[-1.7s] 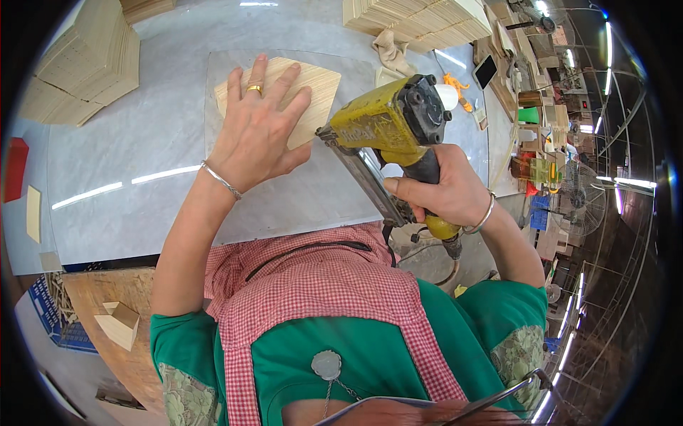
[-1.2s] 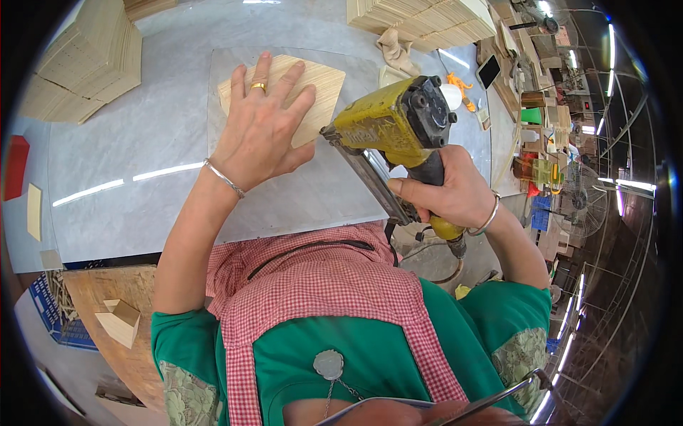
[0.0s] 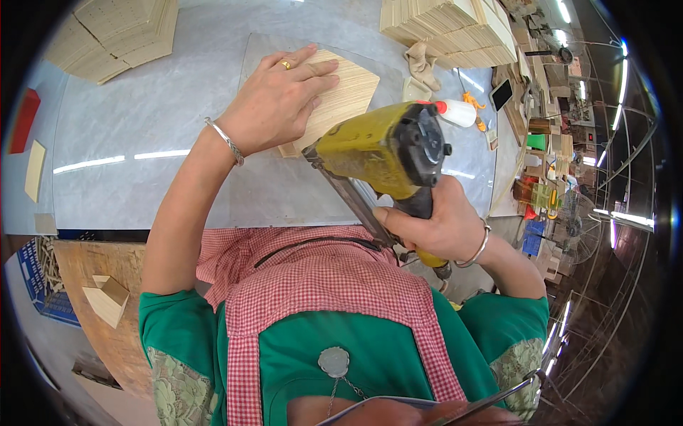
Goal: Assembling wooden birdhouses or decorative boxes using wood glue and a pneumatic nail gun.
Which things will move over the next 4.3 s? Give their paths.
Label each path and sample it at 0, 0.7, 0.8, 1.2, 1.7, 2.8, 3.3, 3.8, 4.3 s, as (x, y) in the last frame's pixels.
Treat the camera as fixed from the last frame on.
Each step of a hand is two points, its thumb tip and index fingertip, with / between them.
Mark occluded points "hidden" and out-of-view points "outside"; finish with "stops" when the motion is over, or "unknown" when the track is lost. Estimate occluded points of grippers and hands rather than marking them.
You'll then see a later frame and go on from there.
yellow pneumatic nail gun: (382, 170) (473, 178) (470, 173) (454, 159) (459, 166) stops
house-shaped wooden box: (326, 102) (320, 100) (322, 100) (321, 89) (294, 117) (288, 144) (166, 218) (125, 274) (103, 308)
left hand: (308, 97)/(333, 78) (314, 87)/(315, 53) (329, 107)/(328, 56) (318, 124)/(329, 54) (213, 94)/(278, 72) (238, 148)/(248, 139) (126, 248)/(123, 211) (127, 298)/(109, 272) (97, 333)/(96, 322)
right hand: (383, 218)/(386, 199) (460, 187)/(468, 185) (460, 183)/(473, 176) (444, 165)/(467, 160) (385, 151)/(388, 121) (336, 139)/(325, 130) (213, 192)/(210, 170) (160, 259)/(144, 237) (196, 195)/(184, 187)

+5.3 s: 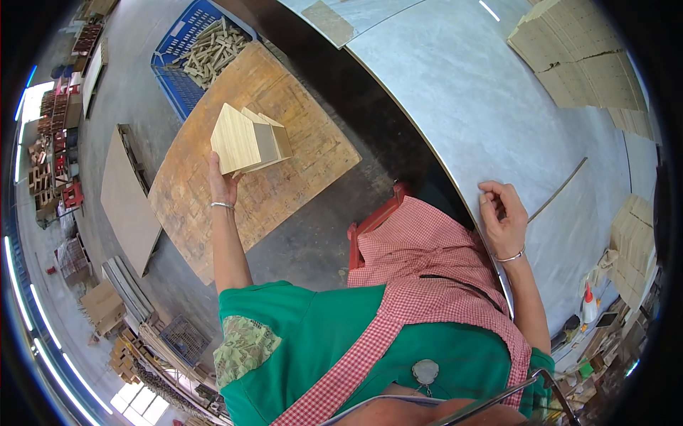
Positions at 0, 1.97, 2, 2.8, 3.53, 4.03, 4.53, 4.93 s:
left hand: (213, 152)/(226, 148) (250, 172)/(242, 172) (252, 171)/(244, 173) unknown
right hand: (486, 197)/(484, 187) (469, 210)/(467, 200) (479, 215)/(477, 207) (543, 311)/(545, 308) (536, 310)/(537, 307) (537, 306)/(538, 301) (536, 302)/(537, 298) (555, 296)/(563, 284)

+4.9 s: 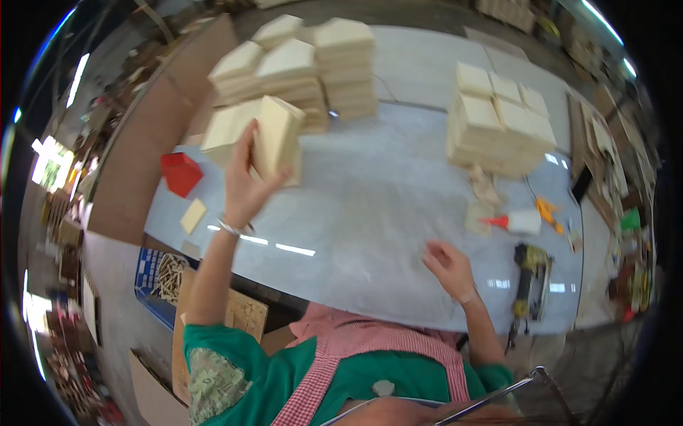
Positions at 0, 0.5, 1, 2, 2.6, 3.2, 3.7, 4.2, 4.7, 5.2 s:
bundle of small wooden panels: (275, 138) (390, 257) (395, 257) (408, 253) (405, 255) (405, 252) (392, 249) (397, 247) (398, 242) (390, 245)
single small wooden panel: hidden hidden hidden (213, 130) (221, 122) (369, 231) (378, 237) hidden hidden hidden
left hand: (289, 171)/(253, 125) (390, 267)/(384, 222) (398, 266)/(396, 235) (243, 154)/(229, 143) (254, 129)/(227, 118) (364, 232)/(358, 216) (370, 251)/(375, 240) (386, 264)/(390, 237) (395, 259)/(394, 232) (391, 258)/(394, 236)
right hand: (421, 261)/(427, 245) (398, 266)/(399, 245) (399, 267)/(409, 232) (405, 265)/(410, 252) (404, 263)/(408, 251) (400, 268)/(401, 251) (398, 265)/(407, 242) (403, 260)/(412, 241) (405, 256)/(418, 232) (457, 239)/(462, 219)

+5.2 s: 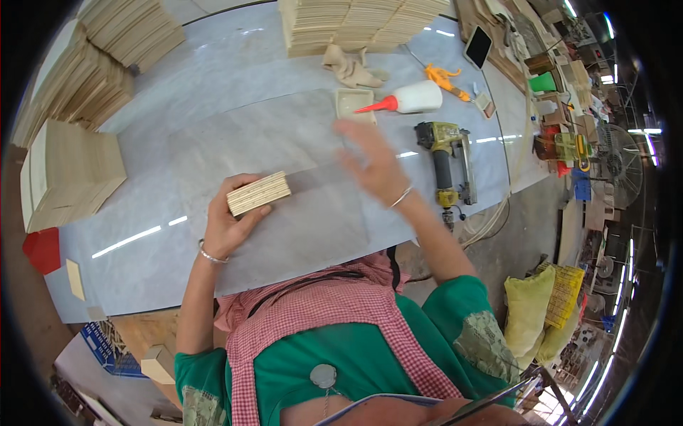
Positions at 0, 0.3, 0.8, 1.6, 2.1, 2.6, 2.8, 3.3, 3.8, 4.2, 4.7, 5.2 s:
bundle of small wooden panels: (258, 193) (260, 195) (268, 196) (279, 184) (281, 186) (284, 186) (284, 186) (283, 186) (258, 169) (188, 145) (276, 195) (279, 196)
white glue bottle with red nozzle: (412, 99) (416, 99) (416, 103) (399, 110) (359, 108) (339, 120) (338, 120) (365, 101) (384, 111) (398, 124) (345, 124) (328, 125)
left hand: (268, 207)/(259, 179) (273, 206)/(264, 181) (275, 206)/(267, 183) (281, 202)/(271, 179) (282, 204)/(271, 180) (279, 202)/(272, 180) (280, 202)/(272, 180) (282, 203)/(272, 181) (259, 185)/(242, 156) (192, 151)/(179, 138) (272, 212)/(257, 187) (275, 214)/(260, 189)
right hand: (343, 150)/(342, 122) (434, 92)/(440, 79) (425, 118)/(424, 90) (443, 87)/(398, 78) (398, 88)/(374, 59) (365, 98)/(358, 68) (360, 102)/(357, 68) (411, 79)/(370, 62) (421, 90)/(397, 72) (433, 104)/(406, 90) (377, 99)/(368, 71) (351, 99)/(348, 74)

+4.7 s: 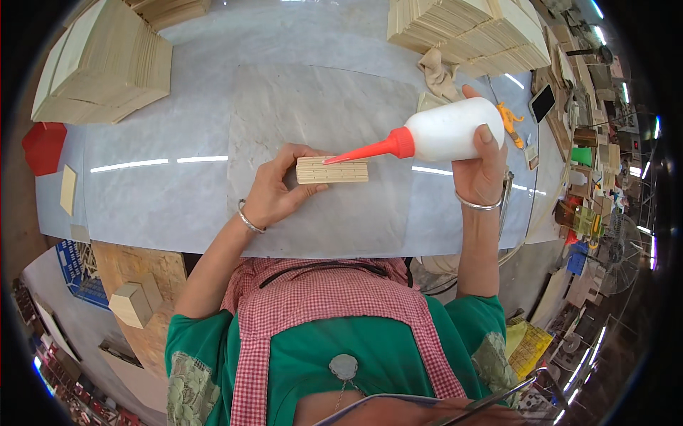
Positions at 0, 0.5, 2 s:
white glue bottle with red nozzle: (444, 132) (431, 126) (452, 131)
right hand: (483, 125)/(469, 92) (461, 113)/(451, 86) (476, 126)/(483, 82)

